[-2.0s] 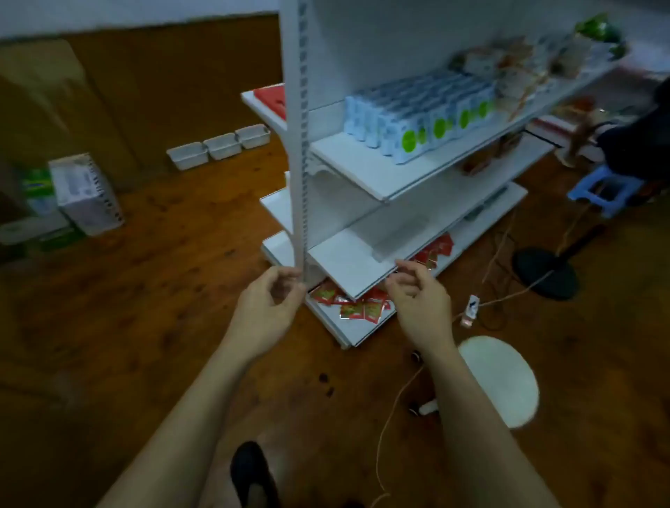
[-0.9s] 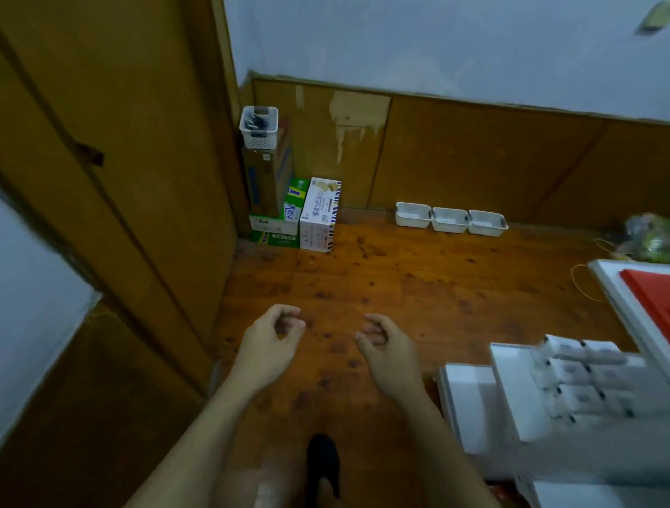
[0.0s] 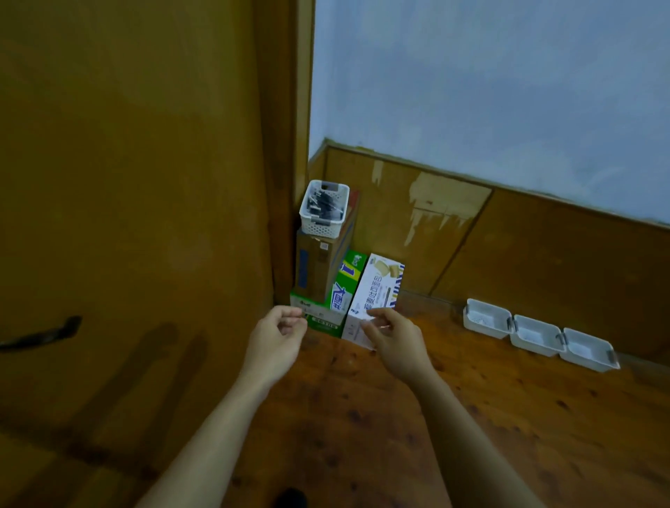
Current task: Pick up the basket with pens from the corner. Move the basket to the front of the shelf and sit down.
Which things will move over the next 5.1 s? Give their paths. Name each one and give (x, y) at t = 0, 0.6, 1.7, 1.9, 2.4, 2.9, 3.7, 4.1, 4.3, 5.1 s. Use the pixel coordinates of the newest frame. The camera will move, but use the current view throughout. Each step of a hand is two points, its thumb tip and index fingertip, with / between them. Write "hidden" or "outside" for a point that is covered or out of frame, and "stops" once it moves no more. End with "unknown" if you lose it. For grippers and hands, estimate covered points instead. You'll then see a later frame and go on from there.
white plastic basket of pens: (325, 207) (325, 207) (325, 207) (322, 210) (313, 219) (300, 255) outside outside hidden hidden
left hand: (303, 315)/(304, 309) (314, 238)/(315, 236) (327, 218)/(328, 220) (322, 223)/(322, 222) (309, 242)/(305, 236) (286, 283)/(282, 277) outside unknown
right hand: (364, 320)/(367, 312) (365, 225)/(367, 228) (339, 220)/(343, 230) (338, 227)/(341, 233) (336, 189)/(341, 189) (313, 209)/(324, 223) outside outside unknown

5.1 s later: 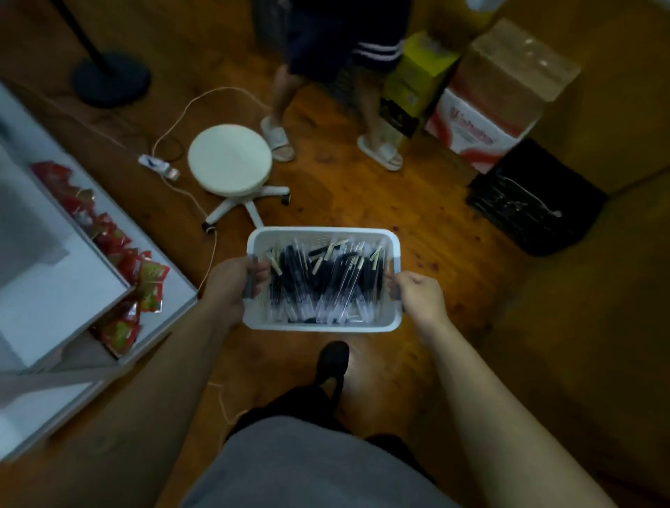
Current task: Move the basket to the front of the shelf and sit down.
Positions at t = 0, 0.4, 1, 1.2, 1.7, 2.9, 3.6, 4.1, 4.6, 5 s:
white plastic basket of pens: (322, 280) (289, 207) (223, 120) (177, 119) (58, 101) (100, 137) (147, 194) (159, 182) (157, 174) (154, 176)
left hand: (262, 269)/(269, 263) (223, 221)/(232, 213) (171, 163)/(176, 156) (130, 168)/(136, 169) (30, 159)/(40, 164) (117, 178)/(116, 175) (152, 225)/(153, 217) (165, 210)/(162, 206) (171, 203)/(164, 201) (165, 203)/(161, 198)
right hand: (395, 274)/(382, 282) (347, 183)/(338, 191) (255, 78)/(251, 87) (204, 72)/(199, 80) (57, 44)/(75, 59) (89, 105)/(92, 101) (123, 183)/(135, 182) (134, 168)/(143, 172) (121, 154)/(134, 161) (122, 157)/(134, 164)

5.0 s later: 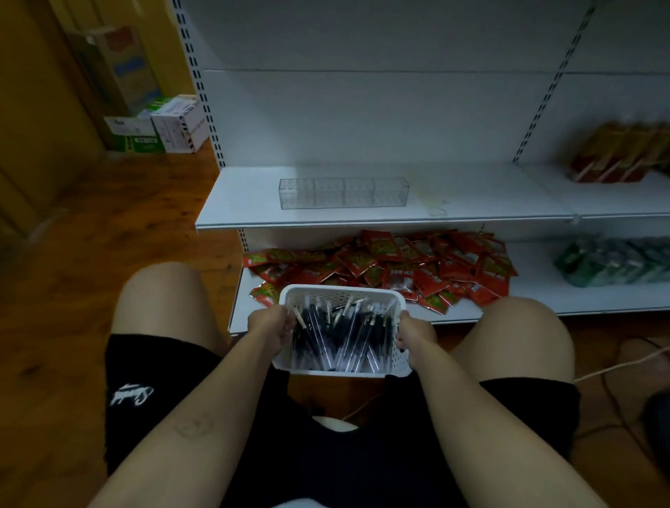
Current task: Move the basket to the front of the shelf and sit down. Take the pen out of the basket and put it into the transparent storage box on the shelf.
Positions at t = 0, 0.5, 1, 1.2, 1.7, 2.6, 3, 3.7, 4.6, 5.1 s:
white plastic basket of pens: (341, 331) (327, 354) (326, 362) (323, 357) stops
black pen with clear cap: hidden hidden hidden hidden hidden (330, 303) (312, 250) (296, 135) (283, 159) (286, 170)
left hand: (286, 319)/(293, 317) (281, 340)/(285, 336) (287, 359)/(288, 356) (287, 350)/(287, 348) (287, 349)/(284, 349) (314, 303)/(313, 306) (278, 233)/(277, 237) (278, 173)/(271, 170) (286, 177)/(282, 177) (288, 180)/(280, 178)
right hand: (405, 311)/(398, 328) (371, 337)/(370, 354) (362, 347)/(362, 361) (361, 347)/(357, 353) (339, 341)/(343, 336) (344, 301)/(344, 303) (331, 266)/(323, 262) (293, 143)/(295, 142) (282, 168)/(285, 169) (286, 176)/(289, 171)

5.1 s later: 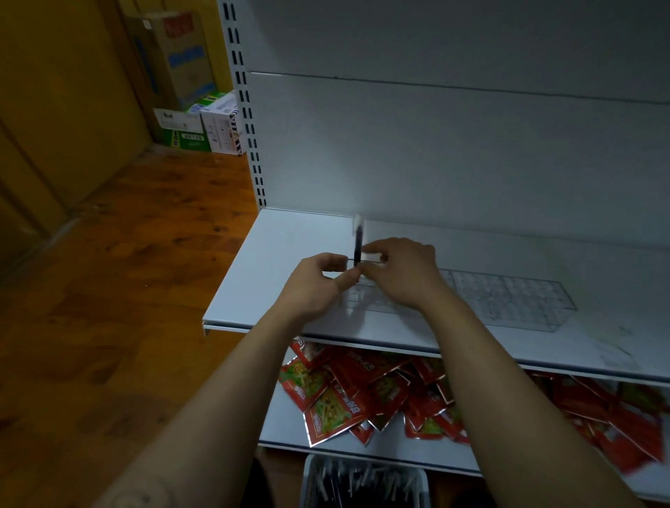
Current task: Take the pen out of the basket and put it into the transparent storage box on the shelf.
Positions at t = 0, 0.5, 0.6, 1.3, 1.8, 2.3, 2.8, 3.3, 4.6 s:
black pen with clear cap: hidden hidden hidden hidden hidden (391, 485) (446, 384) (420, 239) (372, 248)
left hand: (359, 267)/(345, 253) (349, 405)/(360, 402) (344, 457)/(363, 455) (310, 499)/(316, 498) (315, 490)/(322, 497) (340, 446)/(348, 450) (381, 396)/(384, 383) (346, 272)/(324, 262) (355, 383)/(333, 379)
right hand: (358, 258)/(361, 244) (384, 390)/(393, 400) (388, 446)/(391, 455) outside outside (402, 496)/(379, 488) (467, 383)/(455, 356) (437, 211)/(453, 159) (372, 379)/(370, 373)

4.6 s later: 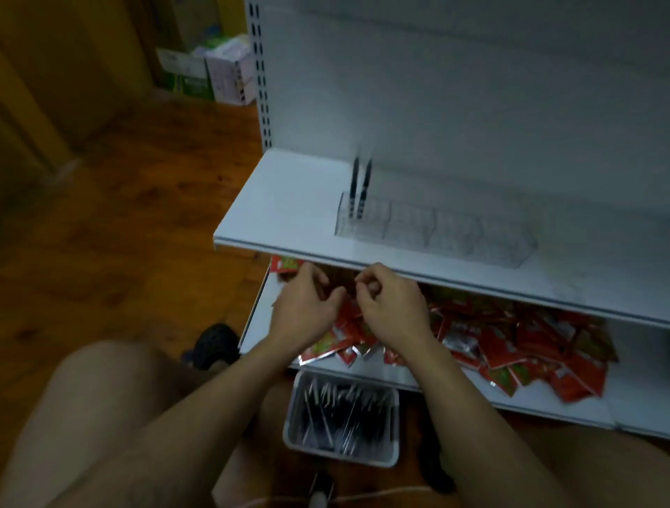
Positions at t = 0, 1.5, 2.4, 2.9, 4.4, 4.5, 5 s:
black pen with clear cap: hidden (350, 366) (397, 156) (403, 165) (377, 185) stops
left hand: (345, 286)/(327, 282) (341, 335)/(337, 340) (374, 193)/(344, 177) (376, 195)/(356, 185) (340, 361)/(337, 350) (322, 392)/(319, 383) (328, 414)/(327, 416)
right hand: (360, 283)/(359, 279) (357, 355)/(361, 359) (397, 107)/(410, 96) (418, 116)/(430, 113) (371, 372)/(370, 377) (368, 400)/(367, 404) (359, 428)/(358, 421)

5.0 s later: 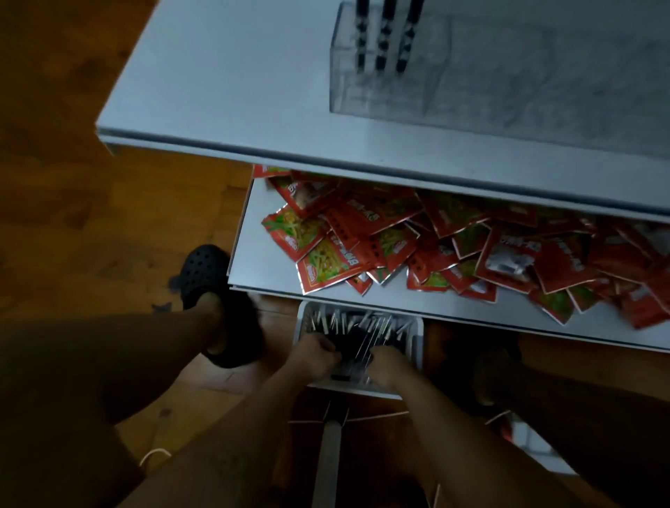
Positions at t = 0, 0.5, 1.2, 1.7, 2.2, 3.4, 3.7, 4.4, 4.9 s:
black pen with clear cap: hidden hidden (372, 342) (400, 306) (480, 78) outside outside outside hidden
left hand: (337, 356)/(336, 359) (337, 342)/(335, 342) (338, 340)/(340, 338) (372, 239)/(369, 235) (334, 48)/(318, 54) outside (429, 9)/outside (382, 327)/(370, 309) (336, 353)/(327, 334)
right hand: (374, 367)/(373, 355) (361, 355)/(371, 351) (369, 351)/(371, 354) (414, 332)/(399, 311) outside outside outside (439, 328)/(426, 319) (350, 378)/(338, 357)

